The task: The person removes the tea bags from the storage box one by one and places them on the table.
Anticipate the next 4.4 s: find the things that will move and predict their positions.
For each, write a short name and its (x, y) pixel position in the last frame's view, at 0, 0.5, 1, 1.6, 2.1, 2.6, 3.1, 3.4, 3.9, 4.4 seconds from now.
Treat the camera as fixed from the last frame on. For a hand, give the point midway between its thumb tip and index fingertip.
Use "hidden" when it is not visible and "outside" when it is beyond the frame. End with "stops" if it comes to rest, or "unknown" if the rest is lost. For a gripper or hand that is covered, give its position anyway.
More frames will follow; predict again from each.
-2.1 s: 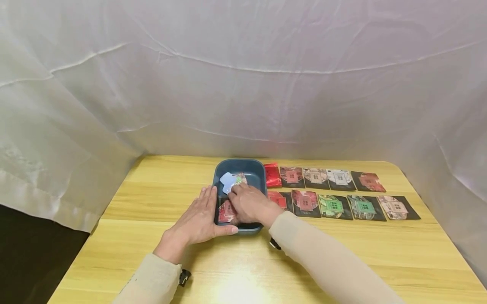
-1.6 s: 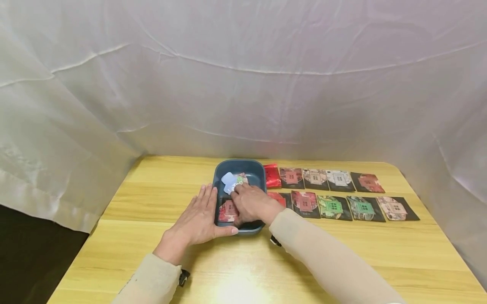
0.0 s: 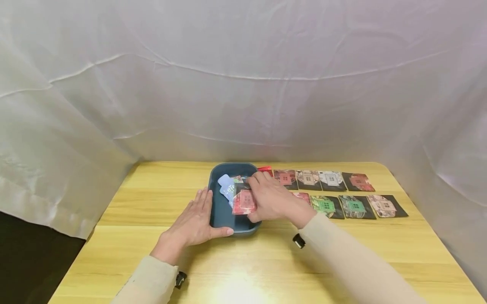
red and black tea bag: (244, 200) (278, 221) (274, 242) stops
light blue LeTea pouch: (230, 190) (230, 190) (230, 190) (230, 190) (236, 193) (234, 198) (232, 199) (231, 199) stops
right hand: (250, 199) (281, 220) (278, 240) (276, 231) (243, 198) (237, 214) (238, 205) (233, 203) (230, 205) (230, 206)

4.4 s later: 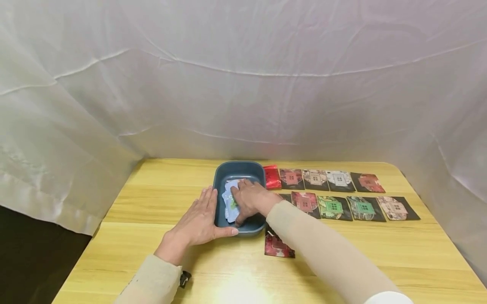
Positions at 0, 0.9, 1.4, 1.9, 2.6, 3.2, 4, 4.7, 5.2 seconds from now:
light blue LeTea pouch: (233, 201) (268, 196) (311, 230) (312, 243) (312, 245) (313, 245) (307, 262) stops
beige and black tea bag: (244, 187) (244, 187) (244, 187) (244, 187) (244, 187) (244, 187) (238, 191) (236, 196) (233, 200)
right hand: (235, 205) (271, 203) (310, 236) (311, 250) (311, 252) (313, 243) (240, 199) (240, 206) (239, 203)

